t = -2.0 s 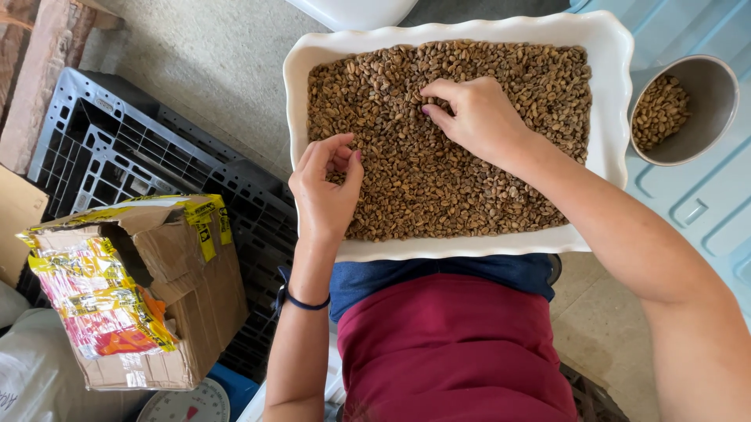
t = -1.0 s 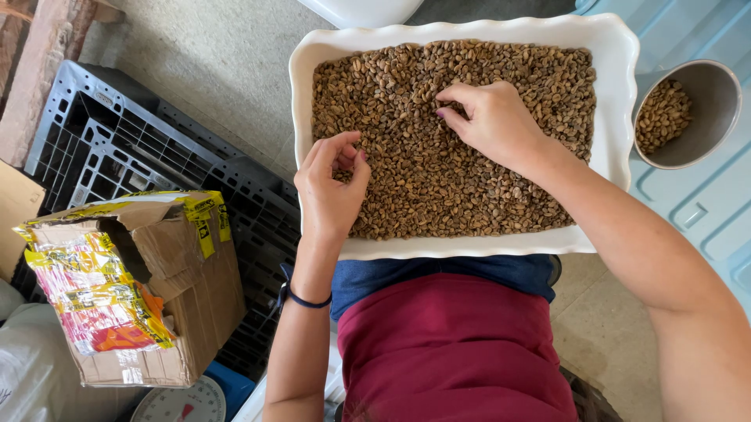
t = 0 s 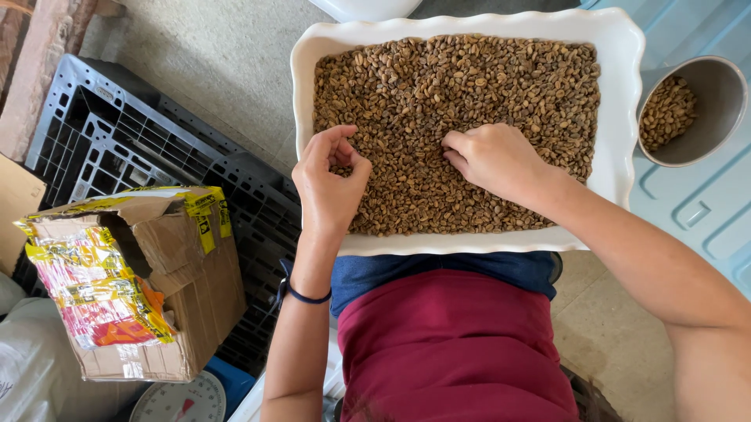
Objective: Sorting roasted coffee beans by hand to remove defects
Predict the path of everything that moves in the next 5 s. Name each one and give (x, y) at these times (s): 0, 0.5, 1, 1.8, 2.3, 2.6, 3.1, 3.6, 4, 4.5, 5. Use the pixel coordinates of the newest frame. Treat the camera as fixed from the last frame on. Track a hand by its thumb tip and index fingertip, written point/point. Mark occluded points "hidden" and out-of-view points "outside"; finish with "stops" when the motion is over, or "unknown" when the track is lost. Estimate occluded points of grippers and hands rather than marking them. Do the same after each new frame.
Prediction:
left hand: (351, 158)/(352, 127) (350, 156)/(353, 130) (351, 154)/(354, 131) (359, 143)/(354, 132) stops
right hand: (455, 152)/(452, 146) (455, 143)/(449, 144) (454, 148)/(449, 147) (446, 146)/(434, 158) (459, 134)/(447, 150) (434, 154)/(424, 153) (446, 143)/(436, 145) (429, 155)/(417, 156) (432, 147)/(422, 150) (457, 147)/(449, 170) (467, 198)/(451, 194)

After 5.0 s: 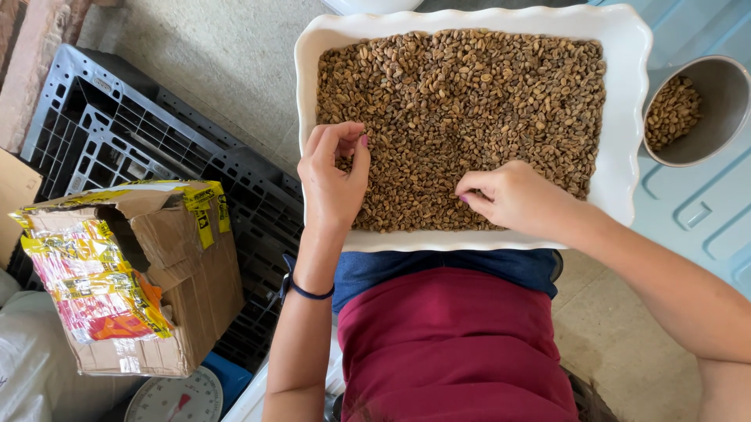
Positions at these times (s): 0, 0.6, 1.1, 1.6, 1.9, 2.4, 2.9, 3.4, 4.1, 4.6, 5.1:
left hand: (360, 136)/(360, 126) (360, 136)/(362, 126) (360, 136)/(362, 126) (346, 132)/(354, 119) (339, 134)/(355, 120) (325, 135)/(347, 112) (329, 134)/(345, 109) (339, 129)/(346, 110) (347, 133)/(349, 115) stops
right hand: (471, 195)/(454, 191) (461, 195)/(451, 196) (466, 192)/(458, 194) (445, 194)/(432, 194) (446, 196)/(434, 189) (406, 213)/(391, 201) (435, 176)/(420, 160) (494, 139)/(484, 125) (461, 152)/(447, 153) (449, 146)/(444, 151) (495, 149)/(485, 168)

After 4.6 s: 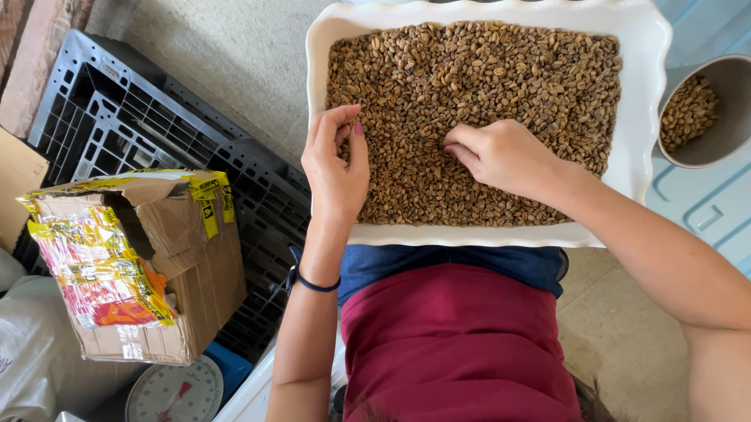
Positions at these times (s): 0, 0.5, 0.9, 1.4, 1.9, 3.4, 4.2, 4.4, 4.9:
right hand: (456, 142)/(450, 146) (503, 145)/(492, 165) (476, 177)/(464, 187) (472, 195)/(461, 191) (470, 190)/(462, 189) (447, 198)/(442, 199) (448, 195)/(450, 212) (464, 189)/(473, 198) (460, 181)/(461, 205)

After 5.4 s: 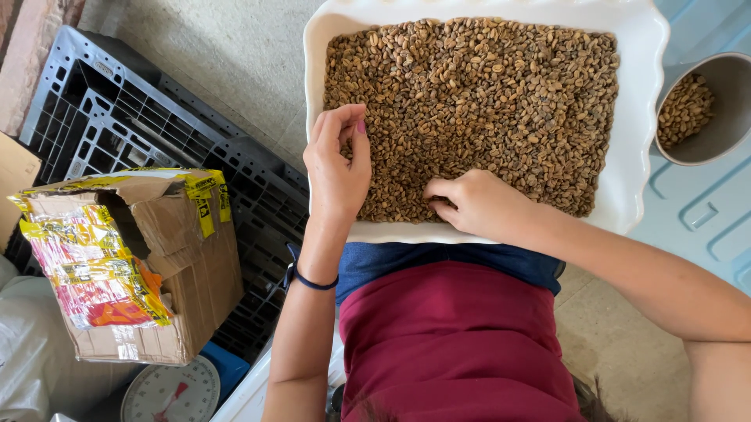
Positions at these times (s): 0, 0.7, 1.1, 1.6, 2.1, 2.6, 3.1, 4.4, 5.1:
left hand: (355, 125)/(363, 108) (356, 126)/(362, 109) (356, 125)/(362, 108) (355, 125)/(363, 108) (355, 125)/(361, 107) (354, 124)/(361, 106) (371, 123)/(375, 101) (425, 91)/(425, 92) (425, 93)/(420, 88)
right hand: (442, 202)/(430, 200) (443, 203)/(441, 217) (508, 126)/(499, 148) (496, 125)/(493, 125) (499, 128)/(480, 141) (514, 118)/(506, 135) (532, 125)/(518, 143) (721, 103)/(714, 72) (539, 137)/(541, 138)

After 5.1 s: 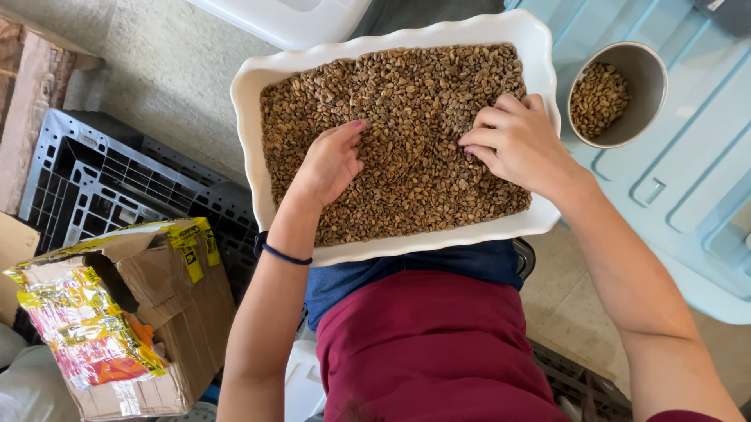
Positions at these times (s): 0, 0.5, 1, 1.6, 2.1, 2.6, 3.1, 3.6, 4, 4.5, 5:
left hand: (359, 123)/(361, 117) (359, 119)/(360, 117) (360, 124)/(362, 119) (363, 122)/(366, 118) (365, 117)/(370, 112) (363, 121)/(379, 112) (361, 123)/(381, 115) stops
right hand: (467, 145)/(469, 145) (475, 137)/(458, 141) (458, 151)/(452, 147) (452, 139)/(437, 150) (455, 141)/(444, 153) (425, 131)/(408, 134) (415, 136)/(399, 128) (402, 148)/(386, 146) (393, 151)/(376, 139) (392, 147)/(378, 141) (397, 140)/(387, 134)

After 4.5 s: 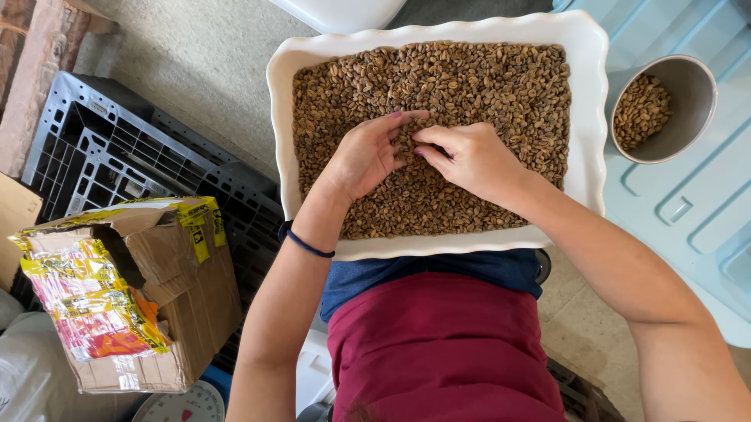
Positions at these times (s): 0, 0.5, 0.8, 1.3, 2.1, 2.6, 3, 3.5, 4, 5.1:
left hand: (396, 113)/(416, 114) (396, 111)/(419, 112) (388, 109)/(414, 108) (366, 116)/(393, 112) (380, 123)/(399, 120) (381, 122)/(400, 119) (380, 123)/(400, 119) (390, 130)/(407, 127) (388, 131)/(406, 133) (383, 131)/(400, 130)
right hand: (426, 144)/(412, 136) (431, 137)/(421, 130) (464, 129)/(447, 126) (489, 133)/(471, 149) (456, 191)/(449, 187) (464, 183)/(459, 178) (467, 162)/(454, 172) (480, 165)/(468, 181) (425, 182)/(410, 178) (511, 144)/(508, 133)

